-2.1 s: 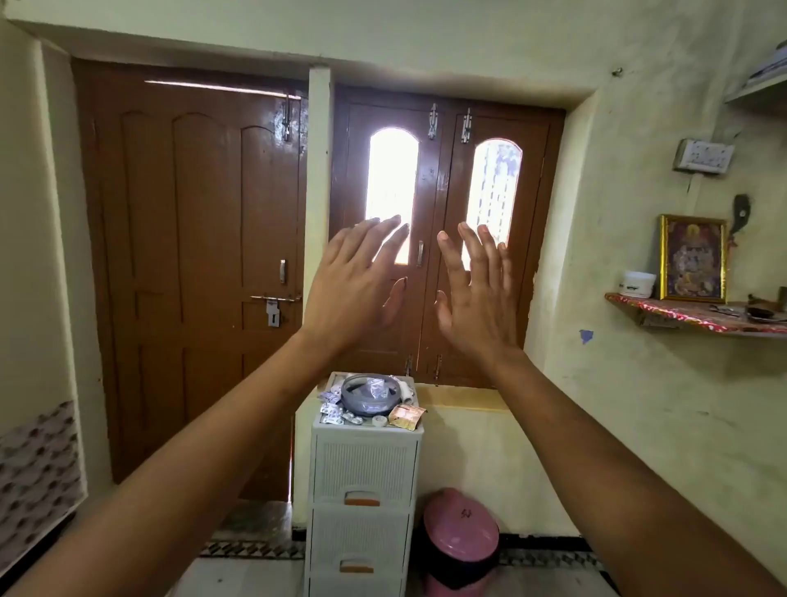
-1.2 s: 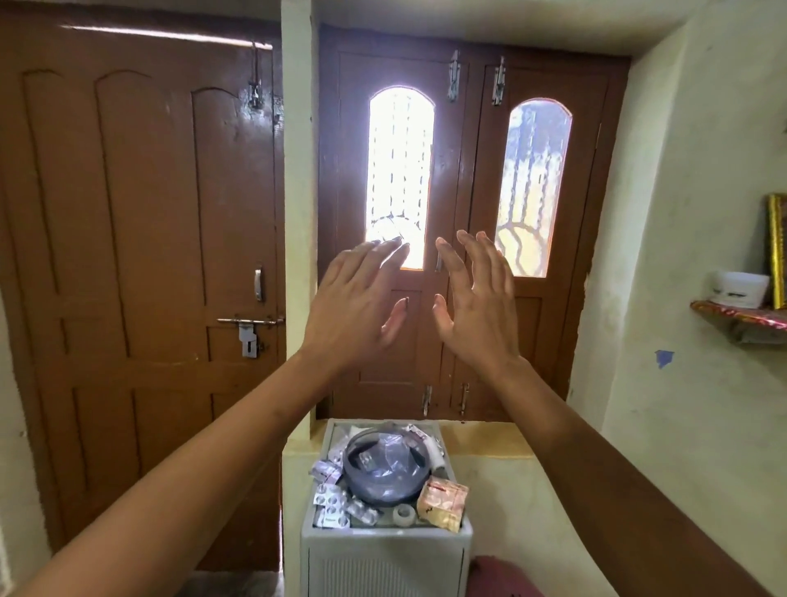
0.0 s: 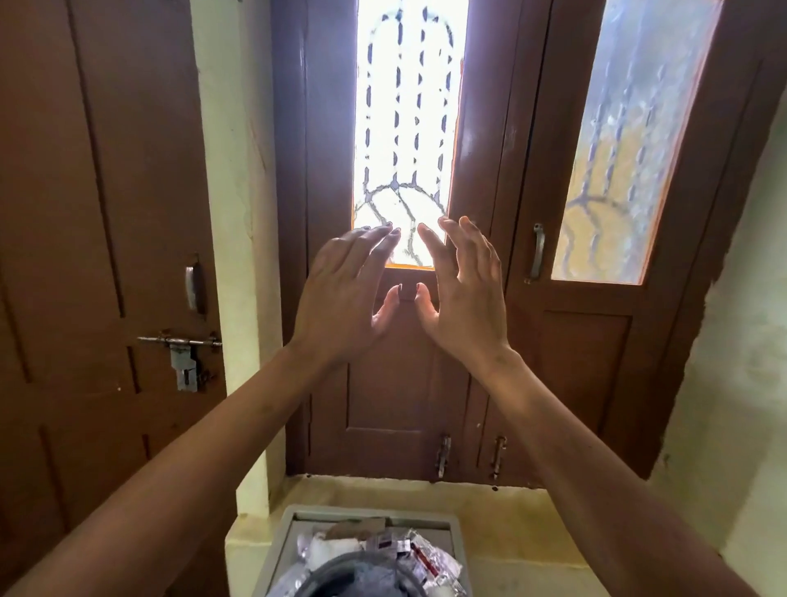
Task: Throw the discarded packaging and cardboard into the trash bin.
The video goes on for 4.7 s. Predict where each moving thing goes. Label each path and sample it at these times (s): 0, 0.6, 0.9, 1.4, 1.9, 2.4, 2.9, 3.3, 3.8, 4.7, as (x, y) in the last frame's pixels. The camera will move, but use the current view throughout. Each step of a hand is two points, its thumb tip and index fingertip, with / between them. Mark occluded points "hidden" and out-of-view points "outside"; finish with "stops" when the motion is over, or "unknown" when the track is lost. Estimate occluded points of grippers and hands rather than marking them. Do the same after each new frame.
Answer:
brown cardboard piece: (357, 528) (357, 528) (357, 528) (357, 528) (357, 528) (359, 520) (377, 479) (493, 586) outside outside
left hand: (403, 285)/(393, 234) (353, 435)/(350, 389) outside/(338, 576) (311, 573)/(321, 549) (354, 527)/(354, 509) (354, 525)/(355, 510) (367, 478)/(371, 464) (484, 569)/outside outside outside
right hand: (415, 281)/(425, 224) (366, 449)/(372, 392) outside outside outside outside outside outside outside outside

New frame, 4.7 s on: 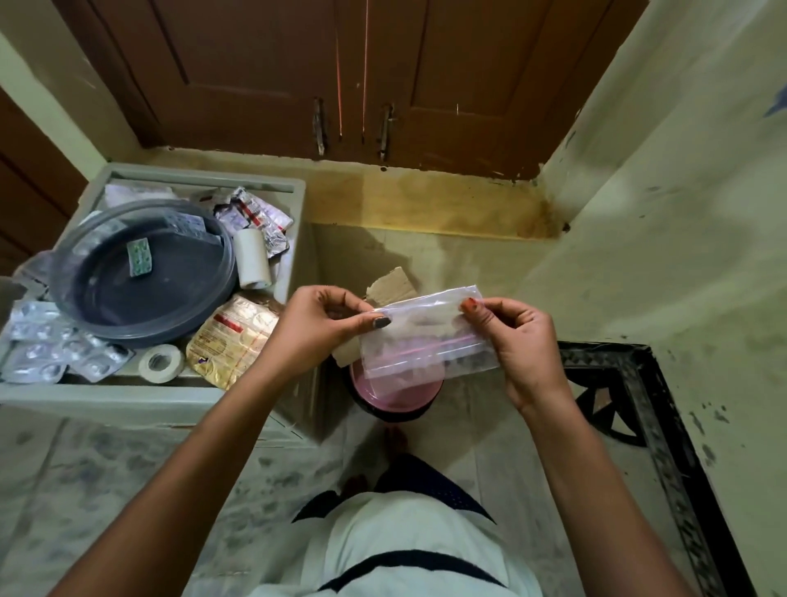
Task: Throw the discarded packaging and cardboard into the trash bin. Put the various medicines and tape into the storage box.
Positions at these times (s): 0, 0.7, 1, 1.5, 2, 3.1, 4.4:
clear plastic zip bag: (427, 335) (471, 340) (465, 374) (427, 387) (402, 351) hidden hidden
brown cardboard piece: (385, 295) (385, 330) (387, 367) (391, 387) (389, 361) hidden hidden
left hand: (387, 323)/(378, 319) (371, 336)/(379, 324) (373, 371)/(379, 365) (383, 390)/(384, 386) (397, 380)/(391, 377) (400, 342)/(406, 329) (220, 325)/(229, 299)
right hand: (461, 304)/(464, 305) (503, 341)/(511, 334) (491, 378)/(495, 372) (446, 392)/(442, 387) (414, 385)/(415, 380) (430, 356)/(426, 340) (288, 332)/(269, 302)

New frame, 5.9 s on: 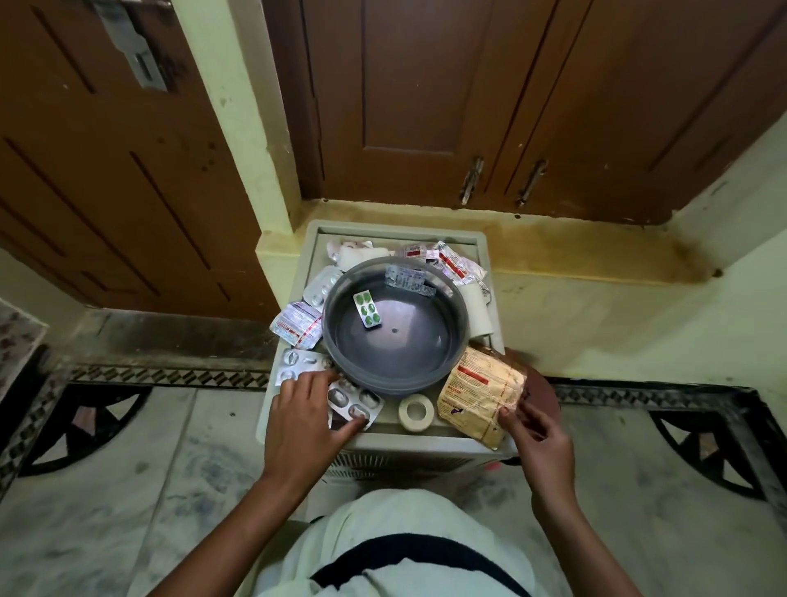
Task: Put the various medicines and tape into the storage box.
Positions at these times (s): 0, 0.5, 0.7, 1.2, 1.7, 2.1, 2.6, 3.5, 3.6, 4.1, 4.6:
gold foil medicine pack: (481, 394) (484, 393) (477, 397) (491, 352) (399, 328) (396, 338) (411, 306) stops
silver blister pack of large oblong pills: (354, 402) (354, 402) (354, 402) (364, 407) (370, 421) (378, 422) (385, 353) (377, 354) stops
small white tape roll: (416, 412) (416, 412) (416, 412) (416, 412) (416, 412) (416, 412) (414, 411) (410, 337) (410, 340) (425, 346) (425, 346)
silver blister pack of round pills: (310, 389) (310, 389) (310, 389) (310, 389) (310, 389) (310, 389) (306, 389) (298, 388) (297, 383) (378, 311) (398, 307)
left hand: (364, 420)/(335, 381) (373, 438)/(358, 393) (365, 439)/(358, 398) (349, 423)/(357, 411) (364, 462)/(372, 429) (373, 428)/(378, 422) (375, 338)/(381, 319) (311, 399)/(276, 358) (301, 396)/(277, 359) (386, 330)/(373, 292) (333, 313)/(328, 299)
right hand: (500, 411)/(517, 400) (521, 408)/(513, 406) (509, 399)/(503, 403) (525, 362)/(534, 363) (423, 325)/(425, 303) (422, 324)/(428, 307) (417, 446)/(412, 426) (417, 351)/(414, 345) (416, 355)/(418, 351) (448, 313)/(445, 307) (468, 306)/(483, 282)

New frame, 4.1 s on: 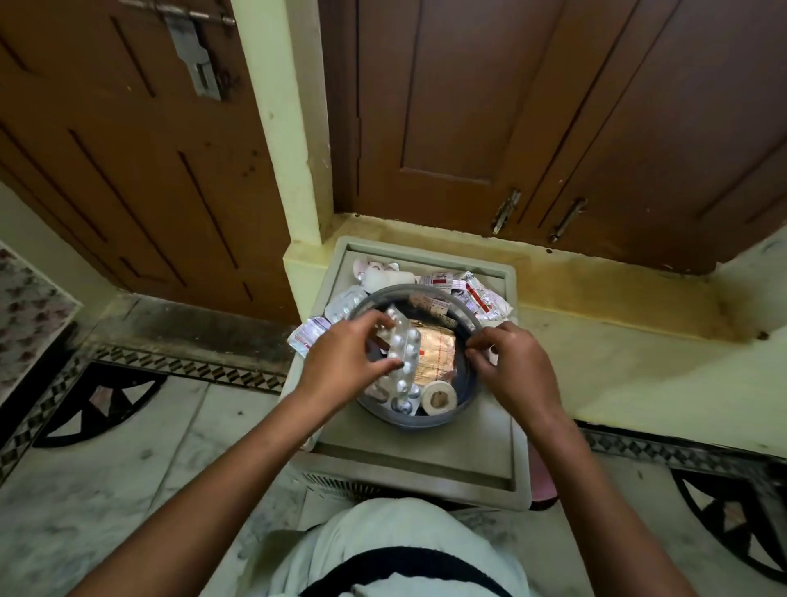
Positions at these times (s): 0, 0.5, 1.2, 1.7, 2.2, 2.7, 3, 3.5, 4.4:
silver blister pack of round pills: (401, 352) (423, 355) stops
white bandage roll: (495, 339) (496, 334) (459, 348) (466, 354) (467, 356) (476, 349) (474, 357) stops
silver blister pack of small round pills: hidden hidden (311, 403) (327, 395) (339, 320) (396, 333) (376, 352) stops
foil medicine strip with blue print and red line: (309, 335) (309, 335) (309, 335) (309, 335) (309, 335) (309, 335) (309, 335) (321, 337) (347, 318)
small medicine strip with red label: (439, 281) (439, 281) (439, 281) (439, 281) (439, 281) (439, 281) (439, 281) (440, 286) (423, 342)
left hand: (405, 362)/(396, 321) (353, 337)/(350, 322) (318, 416)/(291, 384) (341, 413)/(317, 381) (348, 334)/(335, 284) (397, 353)/(390, 328) (354, 344)/(363, 312) (316, 326)/(303, 301) (332, 320)/(337, 284)
right hand: (470, 350)/(468, 344) (491, 344)/(509, 320) (441, 342)/(462, 311) (443, 336)/(465, 306) (444, 341)/(464, 312) (443, 343)/(460, 316) (478, 339)/(479, 318) (462, 289)/(459, 271) (416, 365)/(412, 325)

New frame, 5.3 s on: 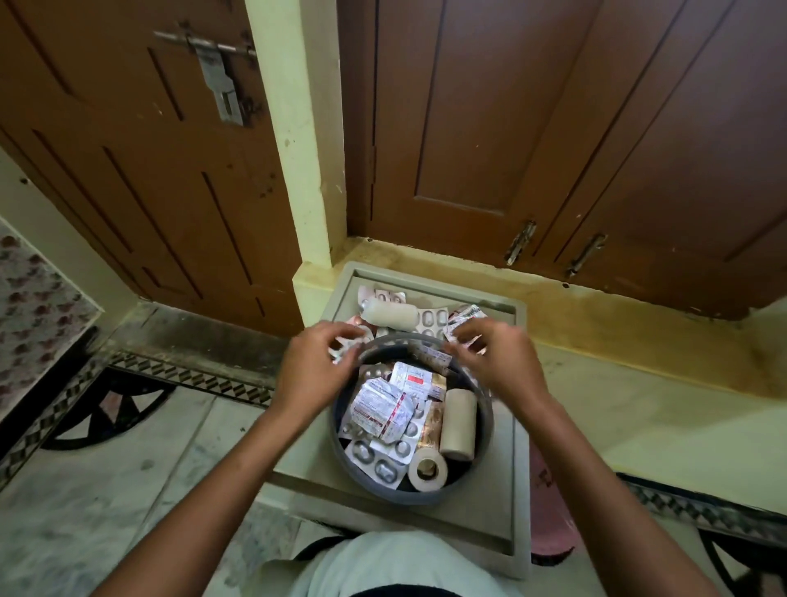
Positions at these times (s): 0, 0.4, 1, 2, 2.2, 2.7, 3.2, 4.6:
white blister pack of round pills: (350, 341) (350, 341) (371, 350) (394, 374) (394, 374) (394, 374) hidden hidden
small silver pill strip: (462, 330) (455, 330) (422, 394) (430, 383) (430, 383) (430, 383) hidden hidden
large crinkled foil strip with red stripe: (487, 345) (487, 345) (487, 345) (485, 345) (494, 333) (395, 416) (388, 421) (354, 413)
soft white gauze roll: (390, 314) (390, 314) (390, 314) (401, 314) (405, 317) (363, 332) (407, 363) (392, 354)
left hand: (362, 343)/(363, 323) (360, 355)/(338, 324) (368, 353)/(375, 323) (396, 317)/(402, 291) (400, 323)/(406, 300) (374, 331)/(369, 302) (405, 362)/(415, 352) (399, 312)/(389, 292)
right hand: (445, 345)/(452, 334) (453, 342)/(452, 321) (405, 410)/(413, 383) (494, 376)/(503, 353) (514, 352)/(516, 337) (431, 459)/(421, 454) (416, 468)/(406, 459) (513, 339)/(494, 347)

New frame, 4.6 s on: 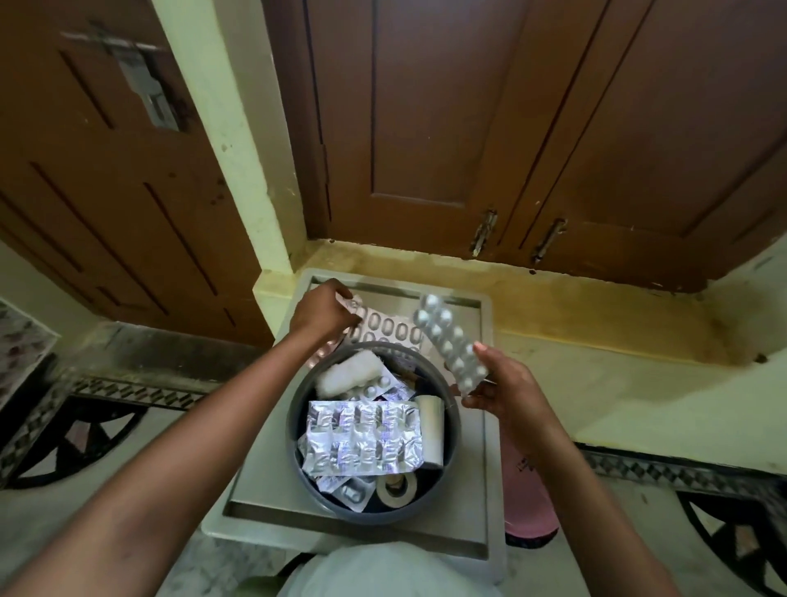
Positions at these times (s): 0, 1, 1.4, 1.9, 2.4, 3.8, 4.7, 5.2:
blister pack with red-striped back: (450, 342) (395, 422) (388, 419) (371, 401) stops
long blister pack of oval pills: (384, 326) (349, 435) (361, 427) (317, 399) stops
six-pill silver blister pack: (335, 315) (335, 315) (335, 315) (330, 316) (316, 320) (366, 468) (340, 463) (340, 463)
pink blister pack: (322, 352) (322, 352) (322, 352) (322, 352) (318, 342) (341, 451) (301, 438) (301, 438)
round grey storage box: (374, 432) (374, 432) (374, 432) (374, 432) (374, 432) (374, 432) (374, 432) (356, 411)
left hand: (359, 319)/(348, 299) (365, 453)/(370, 414) (363, 436)/(378, 401) (309, 331)/(306, 315) (329, 354)/(304, 321) (346, 469)/(367, 400) (329, 398)/(332, 370) (285, 382)/(298, 367)
right hand: (470, 342)/(453, 351) (387, 435)/(387, 394) (379, 445)/(385, 411) (365, 329)/(362, 310) (328, 324)/(330, 321) (372, 447)/(383, 388) (441, 406)/(454, 383) (435, 396)/(426, 401)

